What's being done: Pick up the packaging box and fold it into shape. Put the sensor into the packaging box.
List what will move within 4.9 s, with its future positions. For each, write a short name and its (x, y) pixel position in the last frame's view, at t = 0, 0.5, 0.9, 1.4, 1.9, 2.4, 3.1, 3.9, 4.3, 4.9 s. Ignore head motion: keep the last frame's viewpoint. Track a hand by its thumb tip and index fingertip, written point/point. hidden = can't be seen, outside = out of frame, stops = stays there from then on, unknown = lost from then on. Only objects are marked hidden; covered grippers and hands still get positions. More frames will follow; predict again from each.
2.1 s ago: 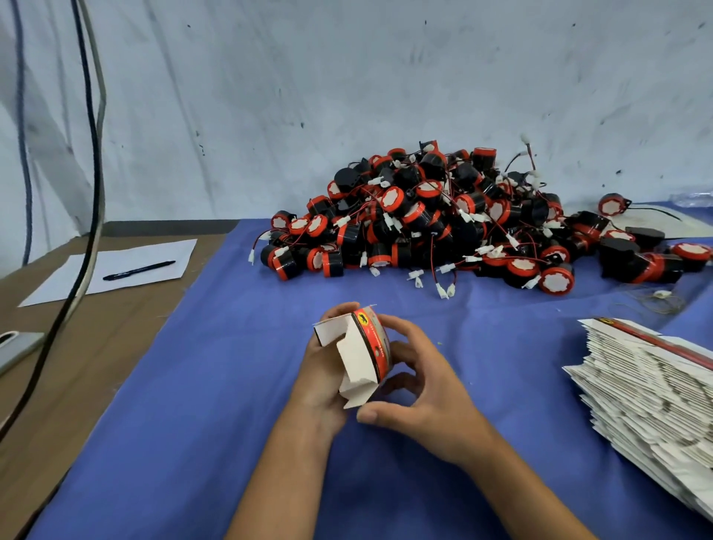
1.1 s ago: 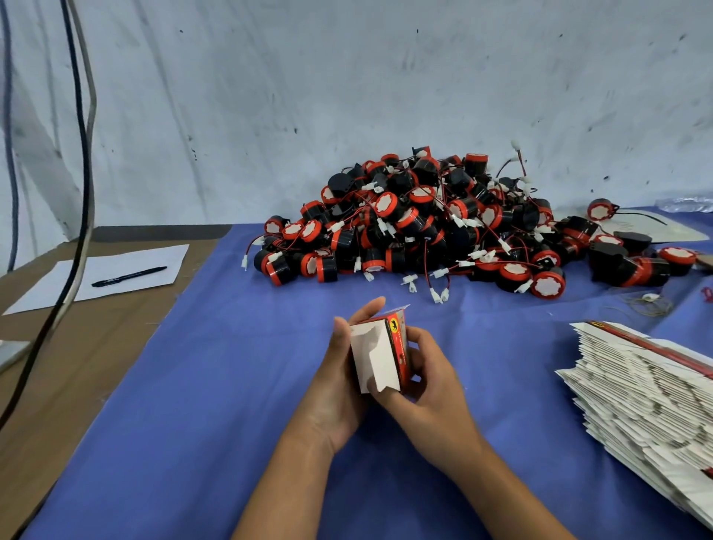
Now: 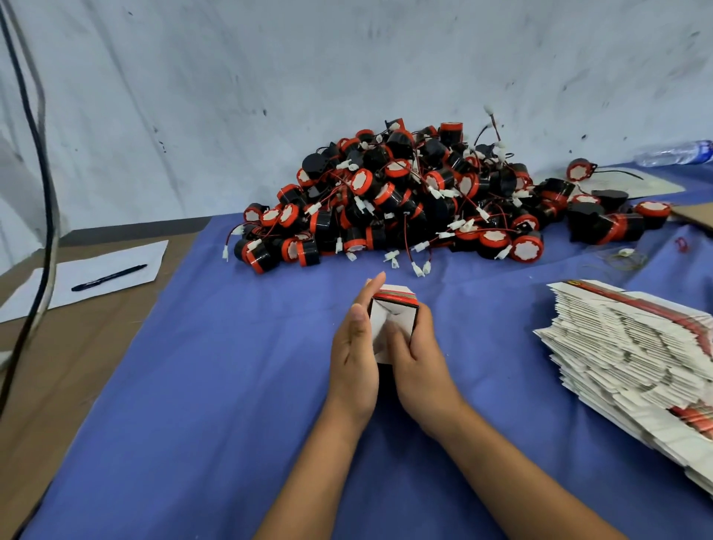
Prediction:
red and white packaging box: (393, 321) (391, 299) (382, 328) (380, 336) (380, 336) (385, 328) (366, 343) (366, 381) (371, 338) (372, 352)
red and black wired sensor: hidden hidden hidden hidden (366, 264) (470, 276) (433, 317) (365, 327) (364, 346) (374, 361)
left hand: (356, 303)/(381, 275) (363, 303)/(366, 290) (349, 326)/(360, 326) (310, 243)/(340, 247) (330, 229)/(326, 230) (349, 288)/(365, 292) (341, 356)/(355, 331) (339, 320)/(365, 318) (343, 316)/(355, 323) (361, 340)/(354, 333)
right hand: (389, 325)/(387, 303) (395, 347)/(376, 324) (463, 251)/(461, 249) (470, 244)/(497, 206) (348, 269)/(371, 234) (494, 241)/(463, 250) (420, 315)/(442, 308) (350, 346)/(369, 302) (356, 359)/(361, 326) (399, 313)/(400, 319)

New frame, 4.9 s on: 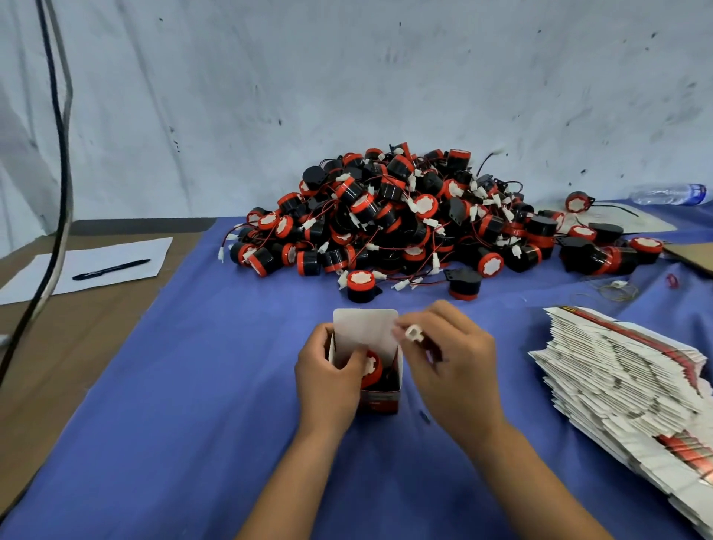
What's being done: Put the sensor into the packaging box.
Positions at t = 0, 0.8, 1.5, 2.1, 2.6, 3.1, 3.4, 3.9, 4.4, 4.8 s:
red and white packaging box: (369, 362) (376, 344) (381, 341) (386, 336) (390, 331) (396, 332) (390, 347) (383, 366) (379, 361) (379, 367)
red and black wired sensor: (373, 370) hidden hidden hidden hidden hidden (393, 355) hidden hidden hidden
left hand: (361, 349)/(355, 341) (365, 363)/(378, 345) (366, 366)/(381, 338) (376, 361)/(375, 347) (372, 359)/(381, 348) (390, 378)/(389, 335) (383, 379)/(381, 336) (381, 355)/(381, 338) (381, 381)/(372, 361) (371, 394)/(371, 324)
right hand: (402, 324)/(402, 330) (384, 369)/(367, 365) (374, 376)/(349, 361) (377, 343)/(367, 340) (363, 347)/(367, 362) (378, 355)/(379, 374) (420, 314)/(412, 300) (407, 355)/(385, 338) (378, 379)/(383, 358) (391, 342)/(381, 335)

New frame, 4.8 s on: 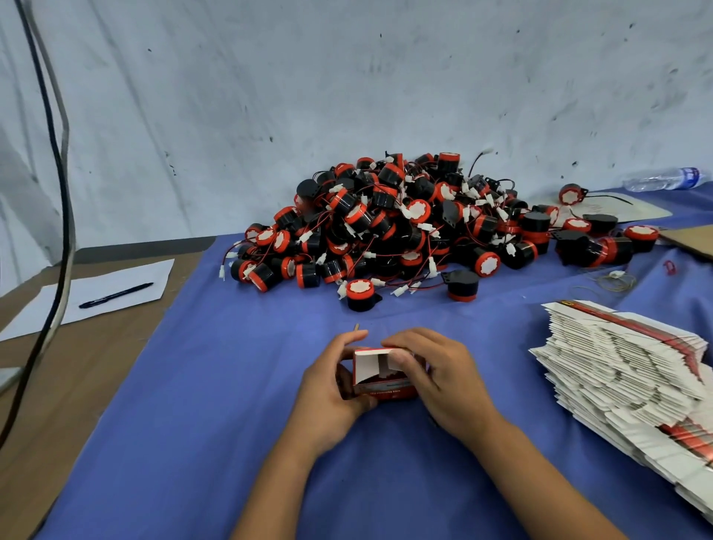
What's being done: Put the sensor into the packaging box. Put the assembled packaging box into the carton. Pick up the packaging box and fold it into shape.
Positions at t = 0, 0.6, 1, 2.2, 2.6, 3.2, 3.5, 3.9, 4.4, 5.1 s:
red and white packaging box: (383, 374) (381, 363) (377, 357) hidden hidden hidden hidden hidden hidden hidden
red and white packaging box: hidden hidden hidden hidden (627, 317) (478, 251) (361, 321) (386, 340) (390, 378) (363, 349)
left hand: (376, 402)/(371, 333) (370, 365)/(373, 354) (372, 376)/(375, 355) outside (582, 355)/(573, 335) (504, 278)/(463, 273) (372, 340)/(368, 325) (396, 355)/(396, 330) (387, 372)/(388, 313) (373, 335)/(366, 312)
right hand: (391, 349)/(381, 343) (396, 361)/(388, 352) (392, 368)/(391, 370) outside (606, 326)/(624, 323) (512, 292)/(519, 302) (388, 350)/(391, 359) (393, 340)/(393, 344) (408, 331)/(376, 350) (369, 370)/(379, 322)

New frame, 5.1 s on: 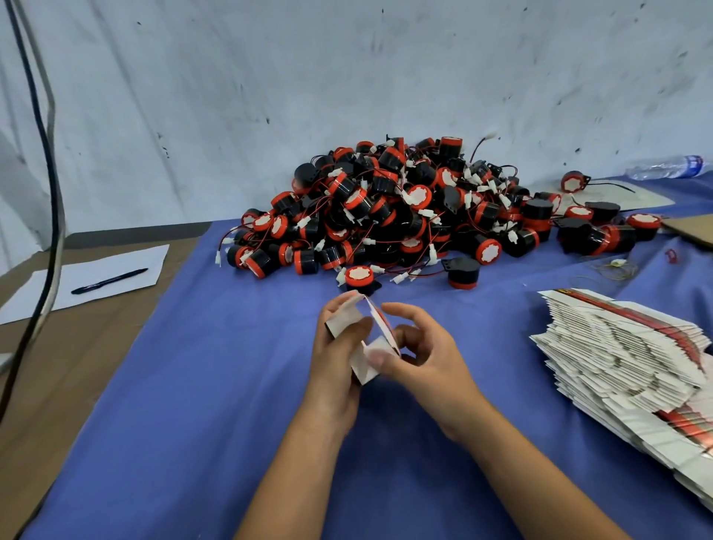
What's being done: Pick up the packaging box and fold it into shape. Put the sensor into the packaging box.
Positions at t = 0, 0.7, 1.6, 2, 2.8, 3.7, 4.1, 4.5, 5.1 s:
red and white packaging box: (363, 336) (374, 332) (414, 326) (424, 328) (396, 329) (404, 307) (372, 334) (363, 330) (369, 348)
red and black wired sensor: (462, 273) (462, 273) (462, 273) (462, 273) (462, 273) (462, 273) (462, 273) (439, 297) (350, 299)
left hand: (374, 322)/(366, 298) (362, 306)/(372, 299) (375, 310)/(396, 284) (387, 312)/(409, 291) (360, 310)/(381, 287) (391, 315)/(381, 310) (333, 328)/(341, 324) (327, 329)/(332, 322) (341, 345)/(348, 328)
right hand: (369, 357)/(380, 308) (365, 360)/(370, 315) (404, 334)/(397, 308) (409, 321)/(417, 308) (401, 331)/(396, 304) (388, 363)/(365, 342) (434, 278)/(421, 268) (438, 278)/(436, 279) (375, 284)/(379, 302)

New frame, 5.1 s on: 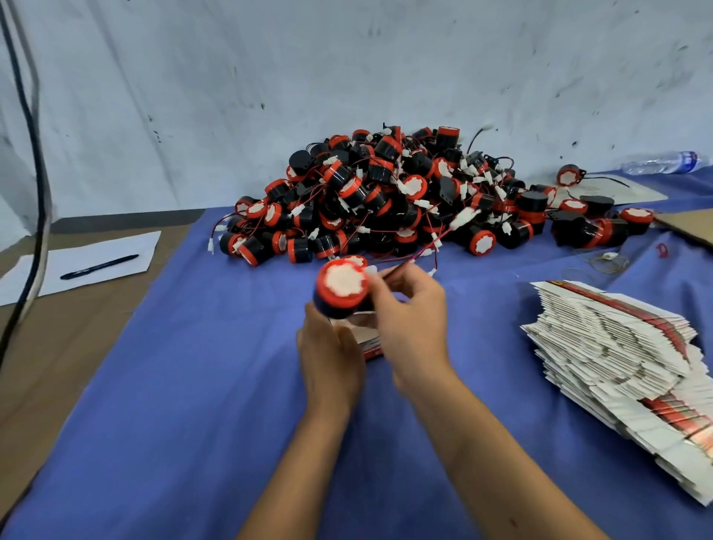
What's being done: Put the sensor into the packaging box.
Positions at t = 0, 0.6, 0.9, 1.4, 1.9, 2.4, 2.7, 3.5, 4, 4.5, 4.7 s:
red and white packaging box: (361, 336) (357, 313) (358, 296) (364, 312) (361, 317) (361, 292) (364, 293) (370, 312) (368, 314) (377, 333) (369, 343)
red and black wired sensor: (342, 287) (357, 325) (359, 326) (360, 327) (364, 329) hidden hidden hidden (371, 332) hidden hidden
left hand: (333, 333)/(340, 316) (342, 313)/(351, 312) (361, 322)/(354, 323) (341, 323)/(351, 320) (340, 325)/(353, 316) (356, 323)/(350, 334) (352, 323)/(351, 332) (365, 332)/(367, 320) (371, 351)/(366, 311) (365, 322)/(368, 313) (353, 341)/(366, 319)
right hand: (367, 272)/(371, 290) (388, 303)/(383, 290) (373, 322)/(361, 313) (377, 285)/(387, 278) (393, 293)/(390, 299) (363, 312)/(356, 319) (368, 314)/(362, 328) (353, 319)/(344, 324) (365, 311)/(371, 330) (387, 322)/(374, 304) (385, 327)/(367, 318)

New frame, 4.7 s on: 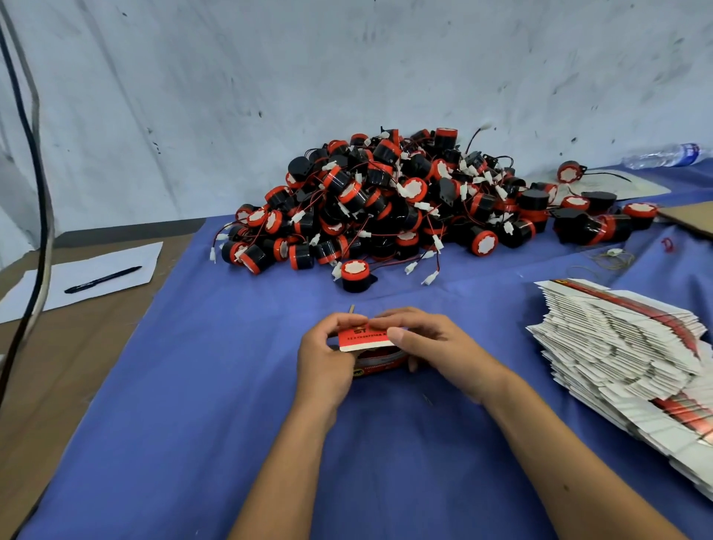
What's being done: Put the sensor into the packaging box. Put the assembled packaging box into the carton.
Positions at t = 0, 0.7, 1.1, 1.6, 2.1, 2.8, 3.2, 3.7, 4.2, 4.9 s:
red and white packaging box: (373, 349) (372, 343) (372, 347) (376, 344) (381, 343) (378, 342) (516, 298) hidden hidden hidden
red and white packaging box: hidden hidden hidden hidden hidden hidden hidden hidden (613, 296) (412, 262)
left hand: (357, 347)/(369, 324) (366, 370)/(363, 318) (367, 371)/(361, 313) (359, 344)/(366, 334) (364, 350)/(366, 338) (372, 358)/(382, 340) (511, 282)/(513, 270) unknown
right hand: (389, 332)/(370, 323) (380, 348)/(371, 322) (380, 336)/(369, 316) (383, 339)/(380, 337) (395, 338)/(394, 336) (406, 361)/(395, 348) (525, 327)/(525, 279) unknown

